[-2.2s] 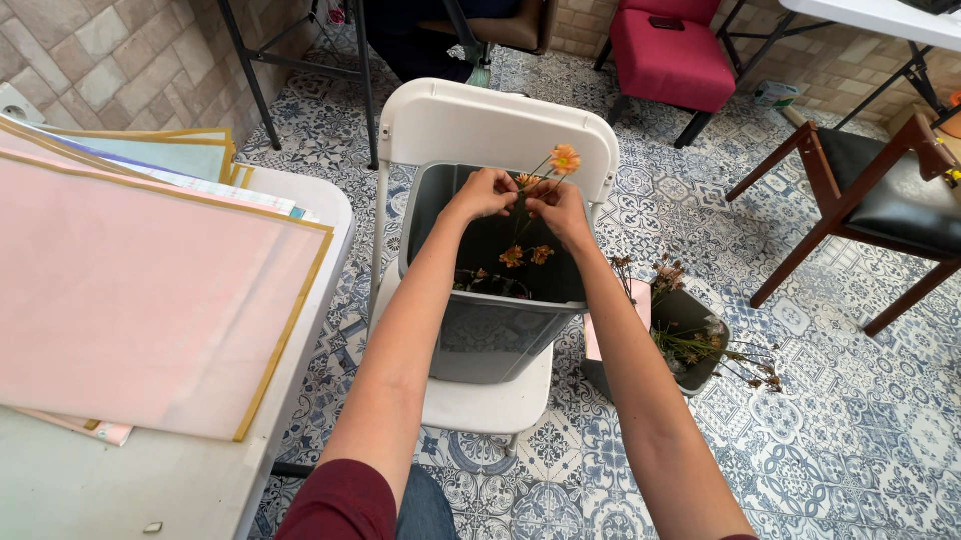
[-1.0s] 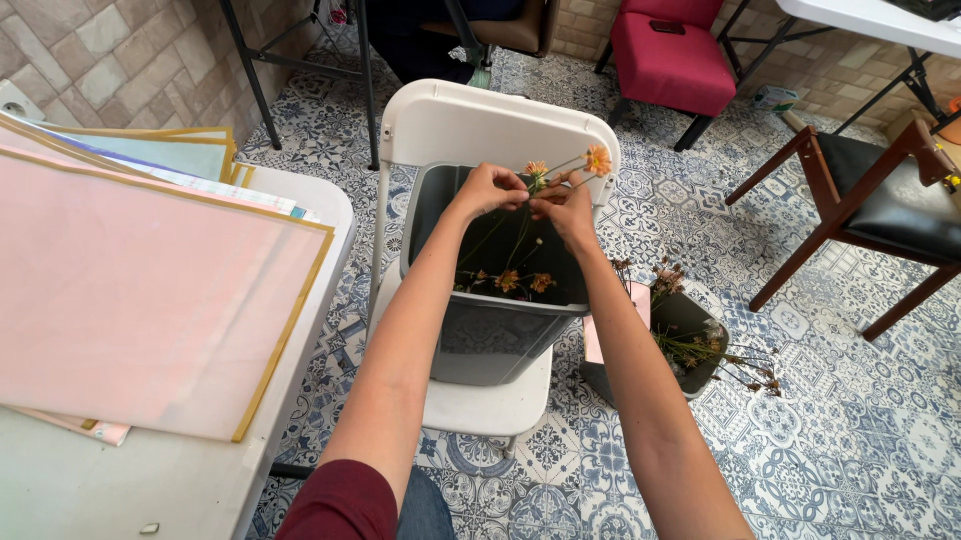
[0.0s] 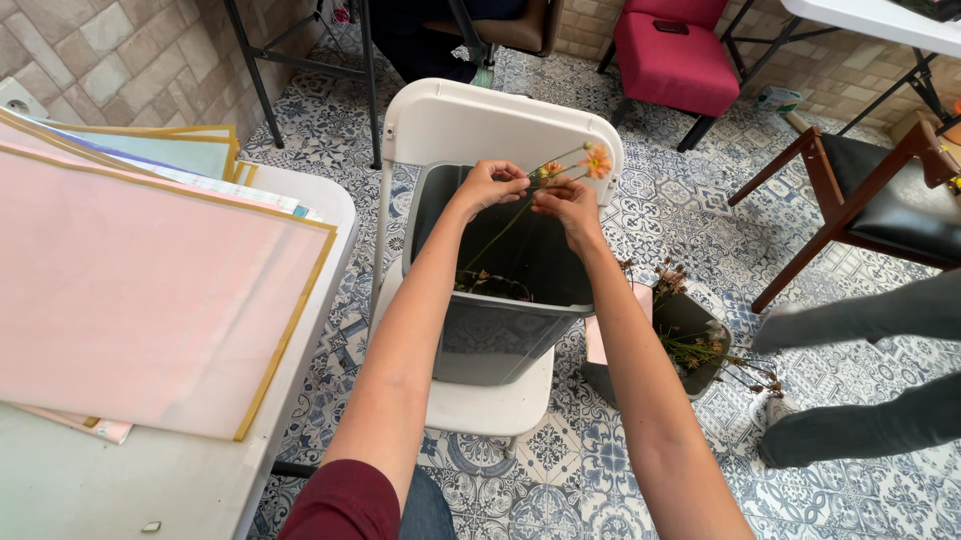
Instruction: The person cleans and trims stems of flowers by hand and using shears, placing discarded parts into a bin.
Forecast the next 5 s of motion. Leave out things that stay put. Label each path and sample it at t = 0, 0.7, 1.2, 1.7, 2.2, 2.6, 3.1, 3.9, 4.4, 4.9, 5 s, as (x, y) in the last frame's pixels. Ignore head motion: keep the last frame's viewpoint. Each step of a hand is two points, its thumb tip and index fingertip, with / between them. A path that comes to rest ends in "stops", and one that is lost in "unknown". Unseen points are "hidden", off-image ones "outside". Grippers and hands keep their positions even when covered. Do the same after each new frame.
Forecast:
left hand: (527, 184)/(527, 179) (535, 183)/(538, 177) (531, 175)/(538, 171) (511, 145)/(515, 147) (537, 171)/(538, 174) (538, 172)/(539, 174) (530, 162)/(533, 173) (534, 187)/(545, 195) (533, 194)/(542, 200) (533, 178)/(540, 190) (535, 183)/(541, 192)
right hand: (533, 195)/(543, 185) (541, 184)/(544, 188) (548, 182)/(543, 190) (536, 191)/(539, 194) (525, 205)/(533, 202) (527, 201)/(540, 196) (535, 195)/(548, 194) (525, 188)/(537, 177) (525, 194)/(536, 186) (520, 201)/(539, 180) (518, 201)/(531, 181)

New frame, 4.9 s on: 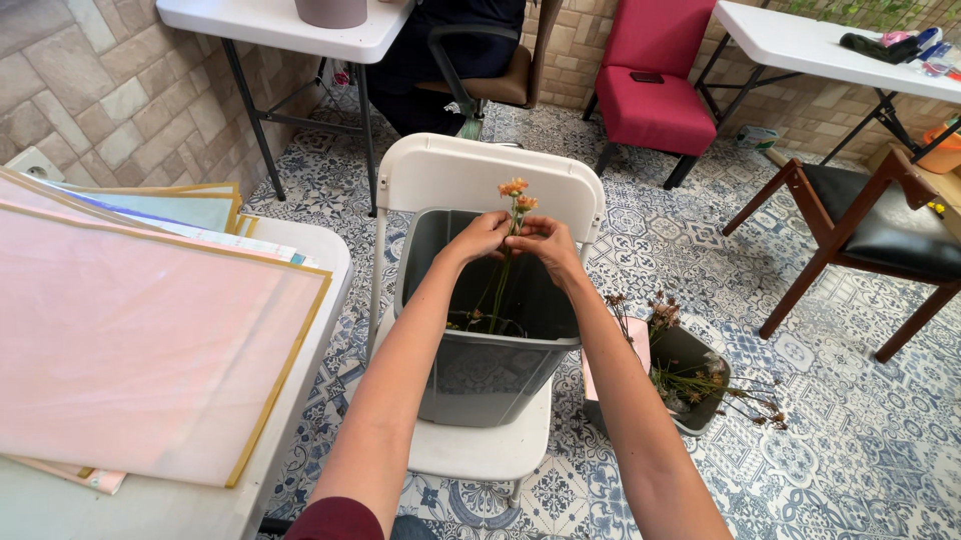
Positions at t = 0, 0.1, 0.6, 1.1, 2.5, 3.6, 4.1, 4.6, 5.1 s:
orange chrysanthemum sprig: (512, 233) (516, 228) (506, 232) (415, 354) outside outside outside outside outside
left hand: (514, 220)/(521, 231) (516, 224)/(523, 232) (508, 245)/(505, 255) (437, 384)/(444, 381) outside outside outside outside outside
right hand: (503, 241)/(520, 221) (501, 241)/(513, 223) (499, 242)/(504, 224) (435, 358)/(437, 344) outside outside outside outside outside

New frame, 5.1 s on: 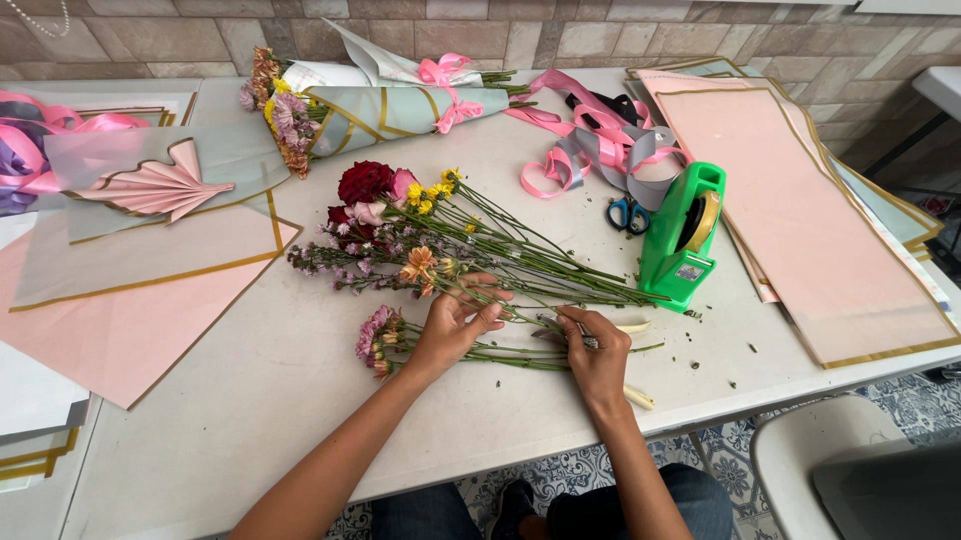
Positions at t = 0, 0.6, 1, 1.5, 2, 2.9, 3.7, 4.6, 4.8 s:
orange chrysanthemum sprig: (483, 299) (481, 300) (474, 294) (473, 293) (475, 295) (468, 291) (460, 285) (488, 300) (487, 298)
left hand: (500, 306)/(495, 280) (500, 302)/(502, 288) (487, 290)/(490, 282) (483, 289)/(490, 285) (481, 290)/(489, 289) (465, 278)/(472, 278) (457, 277)/(463, 273) (509, 309)/(503, 284) (514, 315)/(500, 275)
right hand: (563, 315)/(557, 310) (562, 314)/(552, 308) (556, 318)/(550, 314) (544, 326)/(540, 317) (540, 333)/(538, 318) (564, 326)/(566, 315) (576, 327)/(578, 311) (564, 330)/(556, 324) (567, 328)/(561, 323)

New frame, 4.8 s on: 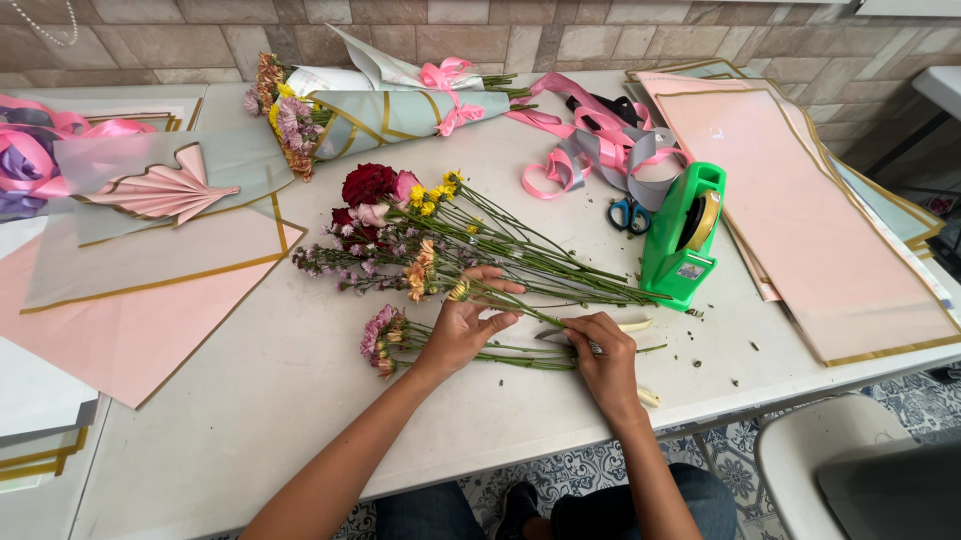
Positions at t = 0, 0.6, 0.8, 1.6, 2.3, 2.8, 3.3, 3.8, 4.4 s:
orange chrysanthemum sprig: (488, 297) (489, 296) (486, 294) (478, 292) (478, 292) (469, 309) (457, 342) (503, 375) (503, 375)
left hand: (514, 314)/(500, 274) (495, 290)/(501, 292) (488, 287)/(494, 289) (489, 283)/(495, 278) (492, 285)/(502, 300) (517, 362)/(517, 353) (515, 360)/(517, 360) (592, 353)/(596, 349) (847, 391)/(840, 388)
right hand: (567, 326)/(561, 321) (565, 326)/(558, 316) (569, 327)/(559, 318) (571, 315)/(557, 316) (572, 310)/(564, 305) (567, 334)/(560, 332) (555, 352)/(546, 347) (612, 335)/(605, 312) (865, 381)/(853, 359)

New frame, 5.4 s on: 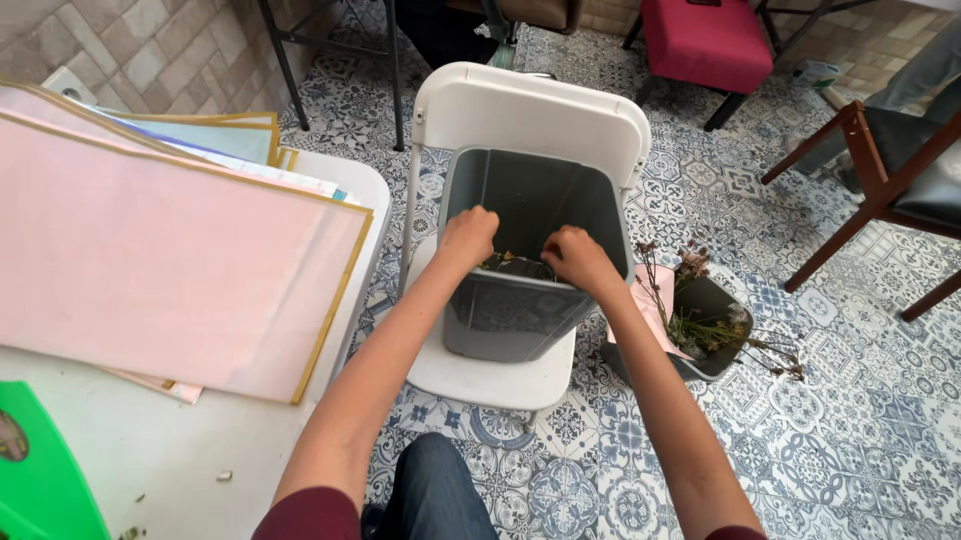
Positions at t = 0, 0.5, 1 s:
left hand: (486, 232)/(484, 238) (491, 250)/(495, 232) (503, 259)/(513, 241)
right hand: (545, 257)/(546, 252) (560, 270)/(570, 263) (570, 292)/(583, 290)

